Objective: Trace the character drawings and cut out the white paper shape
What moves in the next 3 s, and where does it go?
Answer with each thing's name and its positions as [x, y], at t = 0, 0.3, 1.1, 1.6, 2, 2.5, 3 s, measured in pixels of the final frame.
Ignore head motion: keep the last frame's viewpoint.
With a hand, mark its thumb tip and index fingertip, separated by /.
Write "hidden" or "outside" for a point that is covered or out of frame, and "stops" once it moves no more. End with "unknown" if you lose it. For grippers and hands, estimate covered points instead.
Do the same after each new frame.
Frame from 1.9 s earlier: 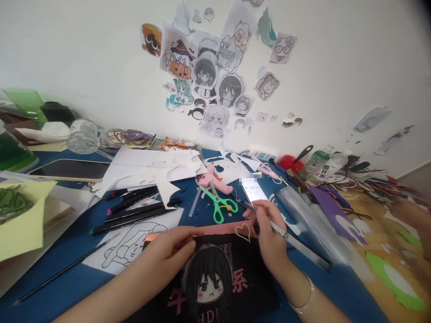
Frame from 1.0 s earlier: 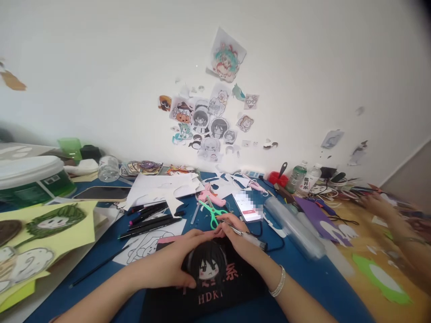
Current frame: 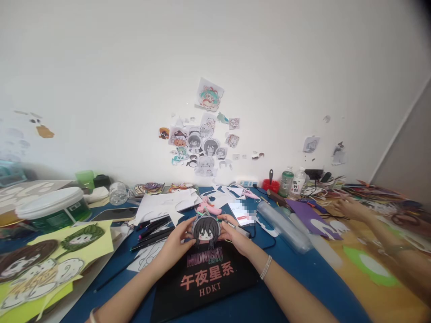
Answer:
black-haired character head cutout: [206, 231] [207, 231] [207, 235] [177, 214] [157, 214] [131, 215] outside
left hand: [193, 239]/[197, 219] [196, 239]/[198, 220] [195, 231]/[197, 237] [164, 214]/[167, 217] [142, 213]/[146, 214] [103, 211]/[110, 210] outside
right hand: [221, 221]/[218, 219] [221, 223]/[218, 221] [220, 224]/[217, 222] [227, 214]/[226, 218] [226, 216]/[226, 221] [226, 219]/[226, 222] [225, 222]/[225, 225]

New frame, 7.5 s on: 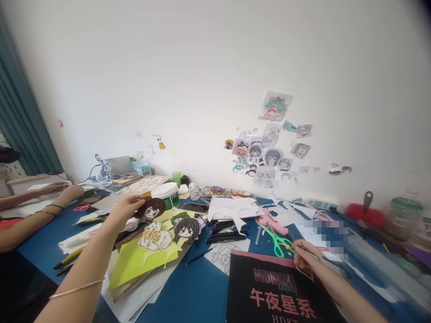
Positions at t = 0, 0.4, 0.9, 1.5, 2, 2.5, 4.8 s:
clear-barrel black pen: hidden [326, 263] [326, 263] [325, 263] [324, 263] hidden [258, 269]
brown-haired character head cutout: [152, 210] [152, 223] stops
left hand: [148, 199]/[146, 199] [152, 210]/[150, 210] [160, 215]/[158, 216] [181, 214]/[177, 211] [173, 216]/[169, 215] [214, 219]/[214, 223] [246, 236]/[247, 244]

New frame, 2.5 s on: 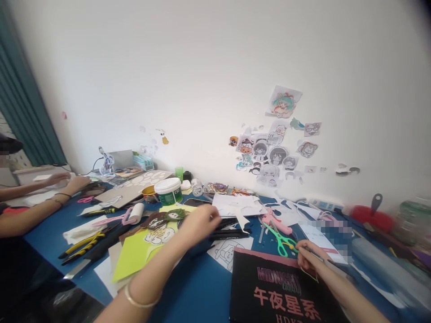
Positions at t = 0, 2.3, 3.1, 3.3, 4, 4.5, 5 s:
left hand: [219, 216]/[218, 220] [249, 234]/[250, 242] [245, 223]/[248, 225] [244, 221]/[242, 206] [243, 217]/[245, 220] stops

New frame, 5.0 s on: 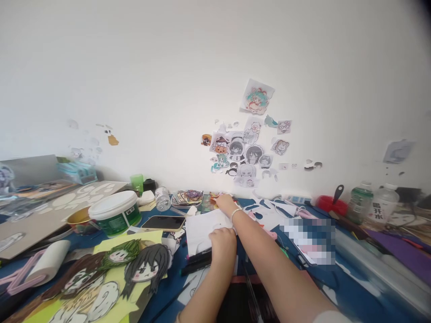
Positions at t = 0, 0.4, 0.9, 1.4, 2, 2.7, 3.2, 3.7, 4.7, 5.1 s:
orange-haired character cutout with red bow: [215, 198] [215, 178] [234, 183] [246, 219] [259, 215] [239, 227] [240, 231] [229, 239] [247, 259] [250, 261]
left hand: [226, 234]/[228, 235] [223, 230]/[225, 230] [236, 210]/[226, 200] [224, 208]/[229, 208] [228, 210]/[221, 197] [220, 206]/[225, 196] [220, 210]/[231, 198] [207, 208]/[231, 200] [243, 227]/[258, 208] [244, 230]/[258, 208]
right hand: [215, 205]/[215, 199] [227, 175]/[224, 175] [255, 181]/[247, 181] [257, 223]/[252, 217] [270, 221]/[263, 213] [270, 234]/[256, 223] [264, 224]/[263, 234] [257, 232]/[257, 242] [260, 236]/[257, 235] [264, 233]/[261, 239]

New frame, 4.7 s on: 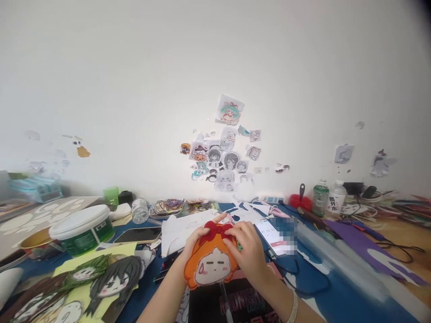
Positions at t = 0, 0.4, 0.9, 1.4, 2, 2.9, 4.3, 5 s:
clear-barrel black pen: [226, 305] [226, 305] [226, 305] [226, 305] [226, 305] [226, 305] [286, 292] [273, 254]
orange-haired character cutout with red bow: [211, 257] [214, 259] [215, 262] [212, 258] [210, 256] [200, 242] [245, 305] [247, 295]
left hand: [211, 230]/[227, 211] [213, 232]/[228, 211] [217, 235]/[232, 216] [210, 229]/[229, 211] [208, 227]/[226, 210] [188, 215]/[206, 201] [223, 263]/[226, 249] outside/[244, 265]
right hand: [228, 236]/[225, 235] [232, 233]/[229, 239] [234, 231]/[229, 232] [251, 218]/[246, 220] [252, 217]/[248, 226] [243, 223]/[241, 230] [264, 267]/[260, 272] [266, 261]/[257, 261]

